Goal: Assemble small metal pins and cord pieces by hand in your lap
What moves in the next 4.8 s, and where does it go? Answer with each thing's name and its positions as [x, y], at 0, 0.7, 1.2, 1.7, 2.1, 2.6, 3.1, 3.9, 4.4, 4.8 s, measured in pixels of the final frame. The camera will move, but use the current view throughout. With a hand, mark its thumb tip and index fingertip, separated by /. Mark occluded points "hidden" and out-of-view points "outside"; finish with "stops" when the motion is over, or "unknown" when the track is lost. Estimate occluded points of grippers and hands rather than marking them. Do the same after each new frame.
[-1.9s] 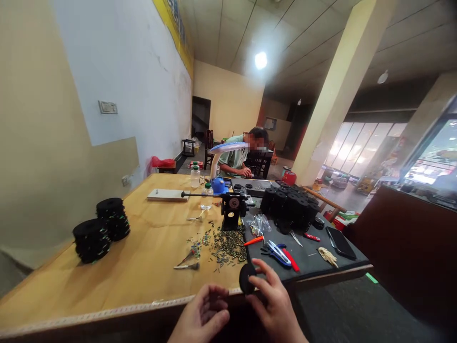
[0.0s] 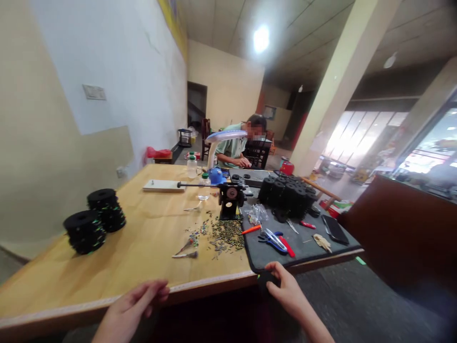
black foam spool: [268, 283] [267, 250] stops
wire bundle with orange and green beads: [189, 245] [189, 245] [189, 245] [189, 245] [189, 245] [189, 245] [188, 243] [192, 282] [203, 312] [207, 316]
left hand: [164, 282]/[167, 285] [198, 286]/[200, 295] [223, 299]/[217, 318] [220, 310]/[218, 319] [208, 301]/[207, 300] [206, 294]/[199, 309] [185, 245]/[184, 239] [197, 285]/[196, 283] [211, 312]/[205, 320] [213, 317]/[202, 325]
right hand: [271, 284]/[264, 273] [270, 246]/[266, 242] [216, 300]/[213, 293] [208, 297]/[205, 304] [211, 293]/[212, 303] [204, 310]/[208, 320] [216, 298]/[220, 309] [221, 294]/[223, 304] [216, 303]/[218, 316] [208, 310]/[213, 322]

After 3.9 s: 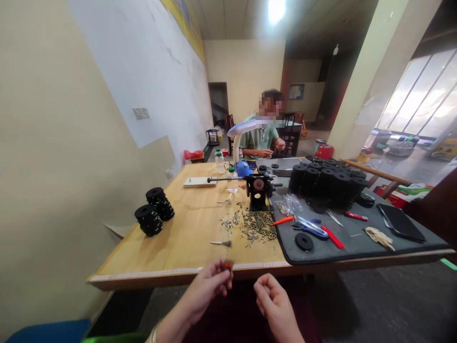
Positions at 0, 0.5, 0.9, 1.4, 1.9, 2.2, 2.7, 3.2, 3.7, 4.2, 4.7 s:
wire bundle with orange and green beads: [227, 267] [240, 294] [243, 298] [242, 298] [237, 295] [236, 295] stops
left hand: [232, 270]/[232, 268] [248, 296]/[243, 302] [250, 301]/[241, 306] [249, 303]/[240, 307] [249, 296]/[244, 286] [248, 295]/[243, 300] stops
right hand: [256, 281]/[258, 290] [251, 289]/[255, 301] [245, 294]/[251, 306] [245, 294]/[250, 305] [247, 290]/[252, 301] [248, 290]/[252, 300] [247, 298]/[253, 311] stops

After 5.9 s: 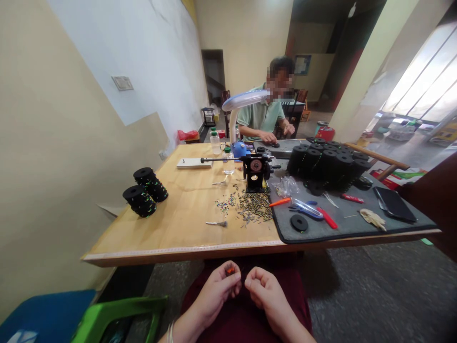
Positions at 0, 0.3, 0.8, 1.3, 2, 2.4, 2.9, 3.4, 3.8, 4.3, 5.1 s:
wire bundle with orange and green beads: [231, 272] [232, 271] [232, 271] [235, 275] [235, 274] [233, 275] [231, 271] [221, 255] [227, 266] [227, 262] [213, 247]
left hand: [243, 274]/[238, 277] [243, 274]/[238, 277] [243, 274]/[238, 278] [247, 277]/[241, 281] [245, 275]/[241, 280] [245, 282]/[242, 282] [244, 271]/[245, 272] [233, 252]/[232, 255] [243, 275]/[244, 266] [245, 262]/[243, 268] [223, 245]/[224, 252]
right hand: [244, 278]/[250, 286] [243, 281]/[251, 288] [244, 280]/[250, 288] [247, 271]/[251, 279] [251, 265]/[256, 274] [251, 266]/[255, 275] [245, 275]/[249, 281] [257, 275]/[261, 281] [256, 270]/[261, 277] [254, 268]/[257, 278] [246, 265]/[251, 274]

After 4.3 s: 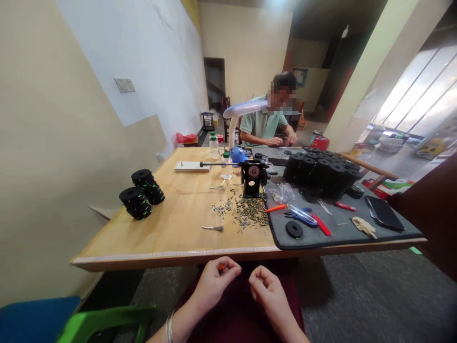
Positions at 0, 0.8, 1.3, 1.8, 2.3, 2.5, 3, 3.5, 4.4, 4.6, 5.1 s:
wire bundle with orange and green beads: [224, 267] [210, 252] [203, 239] [197, 228] stops
wire bundle with grey beads and white stem: [216, 229] [216, 229] [216, 229] [235, 255] [241, 279] [241, 280] [243, 281] [242, 280] [235, 275] [233, 270] [233, 271]
left hand: [241, 267]/[239, 274] [220, 250]/[220, 257] [213, 230]/[219, 223] [239, 249]/[233, 251] [247, 275]/[237, 278] [248, 277]/[239, 280] [249, 275]/[240, 280] [249, 277]/[240, 281] [245, 271]/[240, 274] [244, 269]/[239, 272] [240, 270]/[240, 273]
right hand: [249, 274]/[253, 285] [241, 270]/[246, 280] [251, 263]/[253, 274] [255, 264]/[256, 275] [245, 268]/[248, 279] [244, 270]/[247, 278] [246, 269]/[248, 278] [246, 268]/[248, 277] [244, 276]/[248, 290] stops

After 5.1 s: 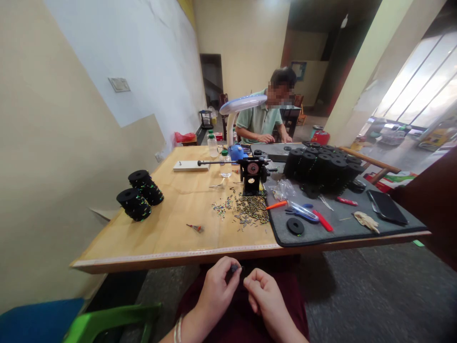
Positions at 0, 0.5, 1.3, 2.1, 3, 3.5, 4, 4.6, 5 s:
wire bundle with grey beads and white stem: [233, 270] [238, 275] [237, 277] [230, 268] [227, 268] [227, 270] [218, 234] [216, 233] [214, 231]
left hand: [240, 268]/[241, 272] [242, 277]/[244, 281] [241, 278]/[244, 282] [240, 268]/[241, 272] [246, 271]/[243, 278] [243, 268]/[242, 276] [221, 235]/[222, 237] [240, 228]/[239, 235] [237, 231]/[240, 236]
right hand: [244, 274]/[250, 288] [247, 270]/[249, 281] [251, 267]/[255, 278] [247, 284]/[251, 290] [248, 278]/[255, 289] [243, 272]/[240, 259] [250, 262]/[256, 273] [262, 261]/[262, 271] [262, 262]/[262, 271]

